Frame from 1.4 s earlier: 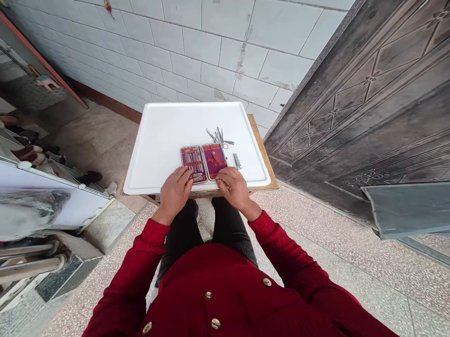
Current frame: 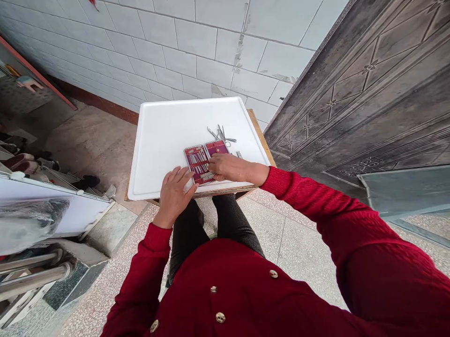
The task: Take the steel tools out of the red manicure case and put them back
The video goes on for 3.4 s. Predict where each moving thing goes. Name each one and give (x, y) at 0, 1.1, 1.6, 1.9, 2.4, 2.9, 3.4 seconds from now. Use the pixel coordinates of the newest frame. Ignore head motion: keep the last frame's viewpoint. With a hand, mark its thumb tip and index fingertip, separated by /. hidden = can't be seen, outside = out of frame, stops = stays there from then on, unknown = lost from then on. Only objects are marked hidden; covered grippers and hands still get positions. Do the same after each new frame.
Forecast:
steel nail clippers: (206, 175) (170, 162) stops
slim steel manicure tool: hidden hidden hidden (188, 156) (188, 157) (188, 154) (173, 147)
right hand: (214, 175)/(214, 177) (198, 154)/(199, 156) (190, 157)/(194, 153) (191, 161)/(193, 160) (191, 158)/(191, 162) (188, 150)/(190, 153) (170, 143)/(172, 146)

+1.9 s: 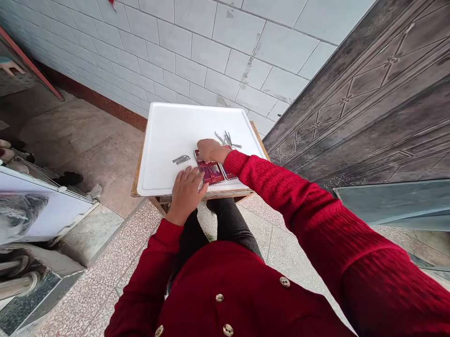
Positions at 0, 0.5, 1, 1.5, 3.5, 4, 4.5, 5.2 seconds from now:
slim steel manicure tool: (200, 155) (201, 156) (200, 153) (185, 146) (181, 152) stops
slim steel manicure tool: hidden hidden hidden hidden hidden (202, 152) (187, 147) (182, 151)
right hand: (200, 160)/(202, 160) (201, 158)/(201, 161) (199, 150)/(200, 153) (181, 141)/(183, 145) unknown

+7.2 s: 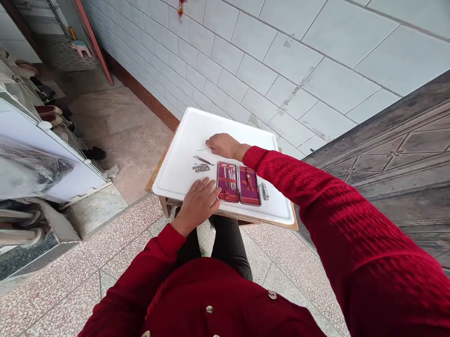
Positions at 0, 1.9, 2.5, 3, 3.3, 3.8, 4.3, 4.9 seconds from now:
slim steel manicure tool: hidden (226, 158) (217, 160) (204, 159) (204, 159) hidden hidden hidden
slim steel manicure tool: hidden hidden hidden (230, 175) (229, 175) (220, 157) (204, 157) (205, 157)
right hand: (213, 149)/(210, 151) (224, 153)/(223, 157) (219, 162)/(221, 166) (228, 175)/(230, 178) (227, 176)/(228, 179) (220, 151)/(218, 155) (206, 158)/(203, 159) (234, 171)/(236, 177)

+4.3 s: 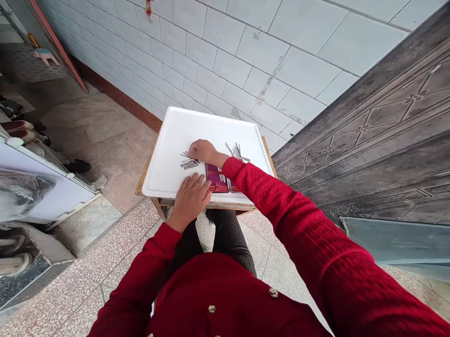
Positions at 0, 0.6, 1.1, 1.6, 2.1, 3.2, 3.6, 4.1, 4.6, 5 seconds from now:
left hand: (208, 191)/(211, 183) (208, 190)/(210, 182) (201, 169)/(204, 164) (183, 143)/(186, 147) (188, 153)/(191, 156) (212, 192)/(215, 190) stops
right hand: (193, 155)/(190, 157) (221, 164)/(224, 170) (219, 167)/(222, 168) (220, 170)/(224, 170) (221, 169)/(223, 170) (221, 167)/(221, 164) (220, 167)/(221, 172) (218, 166)/(217, 169) (219, 162)/(219, 167) (222, 166)/(221, 166)

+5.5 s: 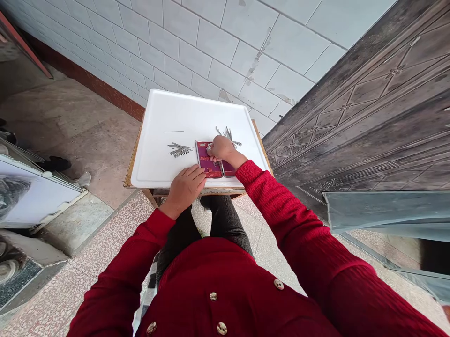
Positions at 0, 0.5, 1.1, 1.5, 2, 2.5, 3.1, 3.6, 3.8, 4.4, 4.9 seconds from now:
slim steel manicure tool: (210, 152) (191, 136) (182, 144) (182, 144) (182, 144) (182, 144) (182, 144) hidden hidden hidden hidden
slim steel manicure tool: hidden hidden (211, 148) (210, 149) (209, 149) (206, 150) (205, 147) (180, 136) (184, 138) stops
right hand: (208, 154)/(207, 158) (194, 136)/(191, 139) (213, 150)/(213, 155) (212, 151)/(212, 152) (211, 155)/(212, 156) (204, 148)/(207, 153) (199, 138)/(200, 138) (180, 135)/(179, 137) (203, 142)/(204, 146) (210, 154)/(210, 157) (208, 152)/(209, 155)

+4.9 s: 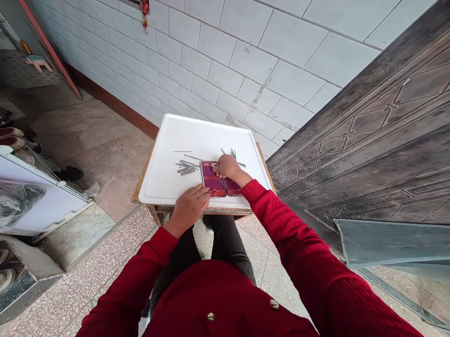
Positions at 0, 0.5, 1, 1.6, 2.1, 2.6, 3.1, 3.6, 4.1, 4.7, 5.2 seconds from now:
red manicure case: (223, 179) (223, 179) (223, 179) (222, 179) (222, 179) (223, 177) (228, 176) (230, 177) (234, 179) stops
slim steel manicure tool: (214, 168) (214, 167) (214, 166) (201, 154) (191, 149) (194, 154) hidden hidden hidden hidden hidden
left hand: (207, 198)/(212, 196) (207, 199)/(212, 196) (208, 198)/(212, 196) (208, 199)/(211, 197) (206, 199)/(210, 196) (207, 195)/(211, 193) (211, 194)/(211, 193) (212, 193)/(211, 195) (219, 181)/(217, 182) (221, 159)/(218, 160) (218, 159)/(217, 162)
right hand: (214, 172)/(215, 175) (214, 170)/(214, 173) (215, 168)/(216, 174) (201, 152)/(201, 153) (198, 152)/(195, 154) (197, 154)/(195, 154) (245, 156)/(240, 155) (240, 160)/(232, 158) (240, 161)/(233, 160) (248, 157)/(241, 155) (235, 156)/(236, 158)

